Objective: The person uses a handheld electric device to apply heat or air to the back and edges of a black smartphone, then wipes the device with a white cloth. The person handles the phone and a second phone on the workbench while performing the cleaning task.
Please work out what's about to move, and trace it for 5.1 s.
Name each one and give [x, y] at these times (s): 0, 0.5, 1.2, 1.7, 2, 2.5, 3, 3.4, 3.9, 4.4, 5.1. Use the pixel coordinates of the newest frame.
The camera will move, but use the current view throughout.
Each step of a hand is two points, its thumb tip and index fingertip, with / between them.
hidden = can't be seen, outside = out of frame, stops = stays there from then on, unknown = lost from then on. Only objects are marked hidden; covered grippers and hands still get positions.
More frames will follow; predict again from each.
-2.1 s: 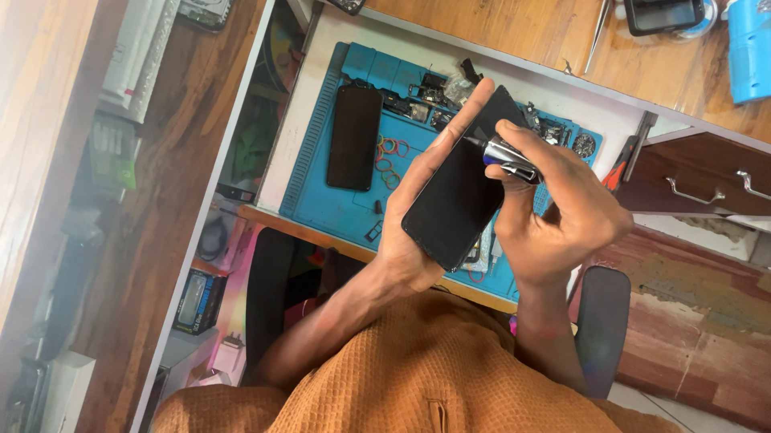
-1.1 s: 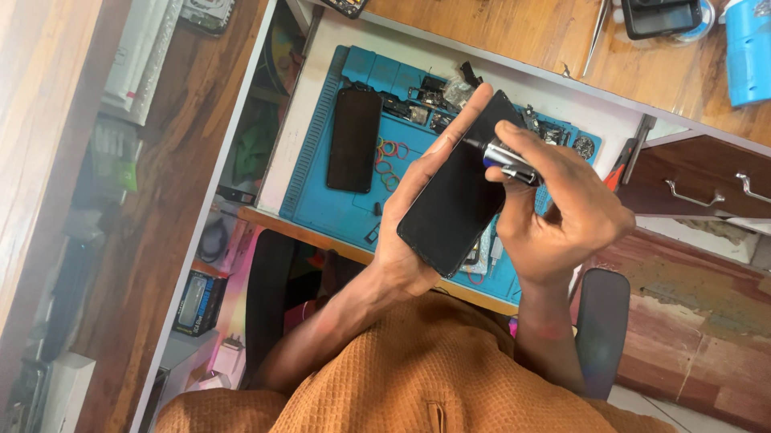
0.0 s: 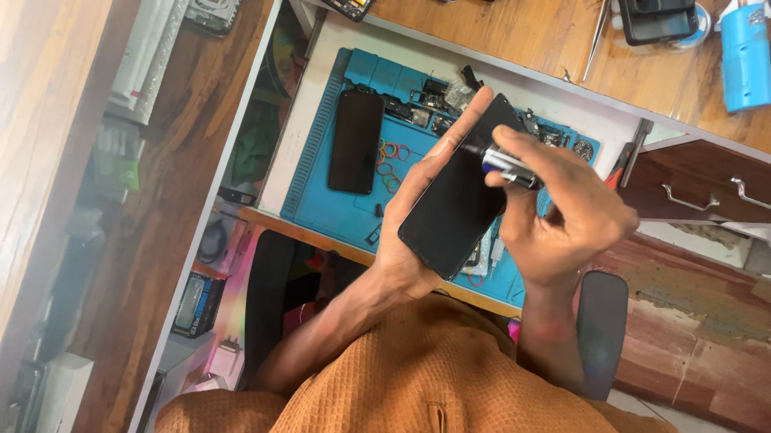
black glue tube: [507, 166] [488, 184] [516, 154] [522, 146] [518, 148] [527, 132] [529, 122] [535, 116] [537, 117] [540, 119] [635, 127]
left hand: [446, 141]/[485, 92] [437, 138]/[479, 92] [437, 151]/[477, 100] [447, 147]/[481, 105] [443, 145]/[480, 102] [443, 148]/[482, 101] [436, 153]/[478, 102] [435, 153]/[475, 97] [437, 155]/[477, 99] [436, 156]/[477, 98] [420, 154]/[479, 99]
right hand: [515, 160]/[512, 128] [507, 186]/[492, 147] [519, 143]/[522, 114] [531, 136]/[531, 106] [527, 140]/[525, 109] [534, 133]/[535, 99] [527, 115]/[536, 86] [532, 107]/[542, 84] [537, 110]/[543, 86] [536, 111]/[546, 85] [623, 127]/[634, 101]

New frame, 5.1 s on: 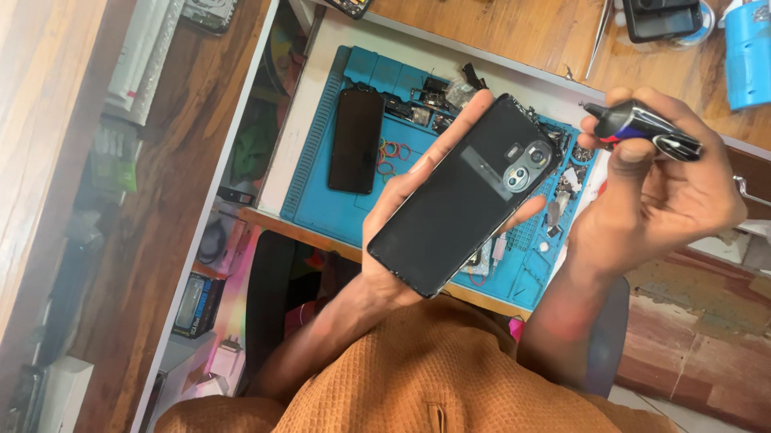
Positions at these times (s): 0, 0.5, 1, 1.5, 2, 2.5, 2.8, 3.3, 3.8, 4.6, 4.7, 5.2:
black phone back cover: [463, 196] [460, 205] [466, 214] [466, 215] [462, 216] [427, 189] [422, 182] [323, 159] [237, 165] [363, 164] [371, 172] [385, 164]
black glue tube: [641, 129] [703, 150] [619, 176] [575, 166] [545, 184] [637, 147] [504, 168] [382, 147] [305, 158] [414, 187] [427, 189] [438, 194]
small black glue cap with pin: [379, 210] [379, 210] [379, 210] [379, 210] [379, 210] hidden hidden hidden [401, 200] [482, 149] [477, 162] [484, 168]
left hand: [423, 156]/[483, 100] [402, 169]/[482, 116] [422, 189]/[499, 131] [431, 191]/[501, 131] [437, 188]/[498, 127] [460, 206]/[460, 142] [479, 205]/[470, 162] [367, 160]/[357, 145] [305, 169]/[294, 153] [426, 201]/[419, 176] [433, 207]/[427, 183] [442, 214]/[441, 191]
right hand: [629, 129]/[640, 103] [689, 157]/[709, 135] [592, 177]/[628, 138] [589, 166]/[588, 126] [564, 186]/[562, 146] [655, 166]/[650, 127] [543, 177]/[522, 173] [475, 176]/[472, 150] [390, 218]/[375, 200] [499, 157]/[502, 137] [492, 163]/[498, 143] [496, 171]/[499, 149]

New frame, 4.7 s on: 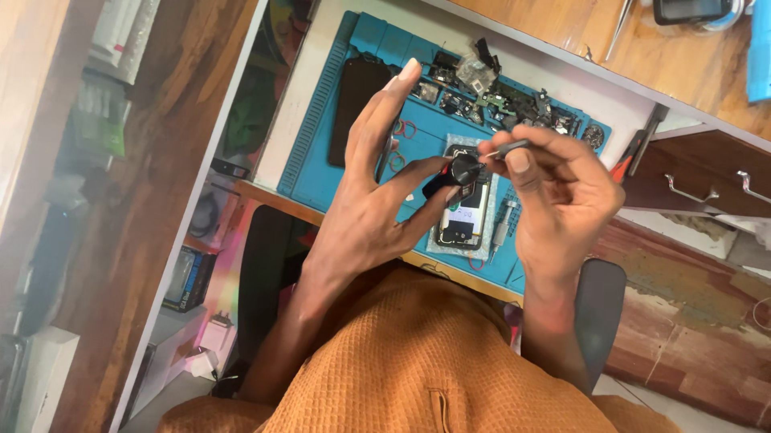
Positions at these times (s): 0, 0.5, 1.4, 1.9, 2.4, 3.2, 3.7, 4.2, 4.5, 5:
black phone back cover: [385, 154] [400, 147] [403, 145] [404, 148] [411, 159] [434, 167] [451, 185] [484, 178] [501, 189] [516, 207]
black glue tube: [455, 174] [464, 181] [465, 183] [467, 186] [471, 191] [615, 165] stops
small black glue cap with pin: [513, 147] [517, 154] [519, 155] [518, 160] [502, 175] [630, 134] [624, 139] stops
left hand: [449, 195]/[446, 168] [459, 202]/[459, 178] [462, 203]/[459, 180] [463, 205]/[459, 180] [468, 208]/[466, 181] [478, 180]/[442, 90] [438, 136]/[416, 87] [445, 116]/[466, 72] [455, 115]/[501, 79] [475, 135]/[521, 94]
right hand: [517, 150]/[523, 128] [520, 158]/[524, 136] [524, 160]/[526, 137] [524, 163]/[527, 139] [490, 190]/[501, 160] [622, 163]/[624, 169] [561, 178]/[525, 183] [544, 188]/[475, 177] [550, 200]/[475, 184] [564, 226]/[477, 202]

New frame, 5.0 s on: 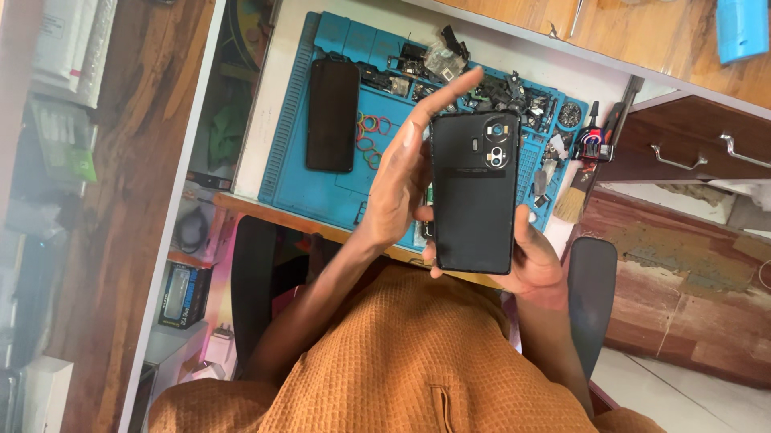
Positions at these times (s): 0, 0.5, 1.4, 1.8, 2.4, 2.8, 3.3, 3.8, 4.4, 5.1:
black phone back cover: [475, 192] [393, 171] [294, 173] [385, 181] [397, 197] [394, 197] [311, 187] [321, 205] [330, 206] [331, 204]
white cloth: hidden hidden hidden hidden hidden outside [605, 145] [437, 188] [434, 155] [436, 155]
left hand: [416, 124]/[466, 79] [385, 156]/[357, 94] [218, 142]/[239, 87] [299, 127]/[370, 83] [341, 130]/[410, 110] [337, 130]/[403, 111] [242, 146]/[302, 115] [264, 167]/[315, 140] [280, 168]/[328, 145] [280, 167]/[332, 145]
right hand: [527, 207]/[443, 191] [468, 196]/[426, 189] [493, 166]/[499, 142] [469, 172]/[470, 168] outside outside [605, 152]/[611, 127] [445, 182]/[437, 167] [439, 164]/[433, 152] [448, 171]/[434, 151]

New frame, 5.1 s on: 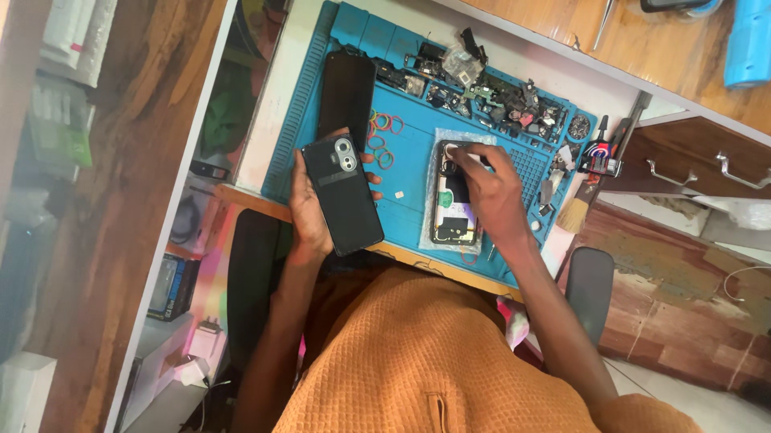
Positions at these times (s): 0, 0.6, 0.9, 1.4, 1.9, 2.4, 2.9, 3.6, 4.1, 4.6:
black phone back cover: [342, 194] [341, 195] [342, 195] [342, 194] [343, 197] [344, 195] [346, 196] [363, 197] [405, 214] [419, 224]
white cloth: [452, 150] [460, 163] [448, 169] [450, 170] [453, 173] [448, 166] [454, 168] [459, 181] [516, 176] [485, 178]
left hand: [291, 151]/[346, 132] [291, 154]/[345, 133] [293, 153]/[346, 134] [293, 154]/[344, 133] [295, 153]/[346, 134] [297, 154]/[350, 135] [300, 153]/[353, 136] [315, 145]/[378, 135] [349, 146]/[425, 133] [378, 148]/[457, 149]
right hand: [462, 168]/[451, 145] [474, 169]/[462, 157] [465, 188]/[451, 168] [472, 200]/[453, 170] [462, 176]/[459, 168] [459, 184]/[450, 162] [473, 176]/[464, 164] [474, 178]/[464, 174] [530, 180]/[514, 169] [505, 185]/[485, 181]

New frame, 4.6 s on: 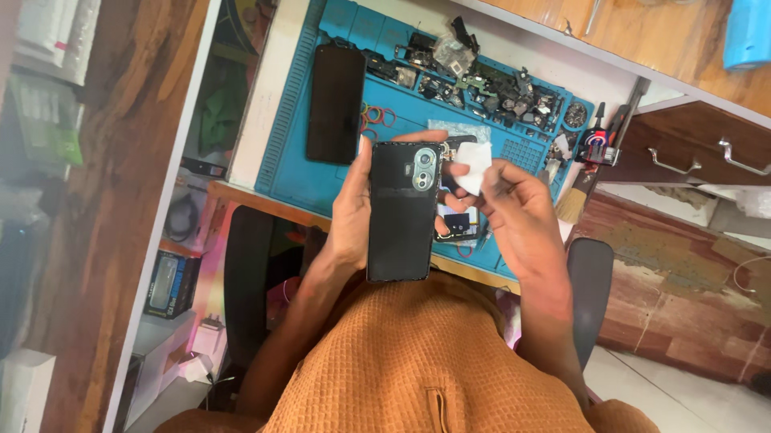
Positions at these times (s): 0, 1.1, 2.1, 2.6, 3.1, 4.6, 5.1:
black phone back cover: [402, 212] [417, 212] [423, 192] [424, 182] [406, 189] [411, 193] [421, 207]
white cloth: [472, 166] [480, 169] [455, 177] [454, 167] [513, 147] [442, 169] [648, 177]
left hand: [359, 135]/[441, 135] [375, 146]/[453, 139] [398, 194]/[439, 138] [401, 194]/[434, 135] [344, 139]/[431, 107] [351, 152]/[439, 107] [339, 115]/[461, 112]
right hand: [492, 173]/[472, 169] [470, 185]/[483, 179] [444, 192]/[461, 183] [440, 181]/[455, 173] [496, 160]/[501, 150] [443, 183]/[453, 176] [635, 205]/[628, 178]

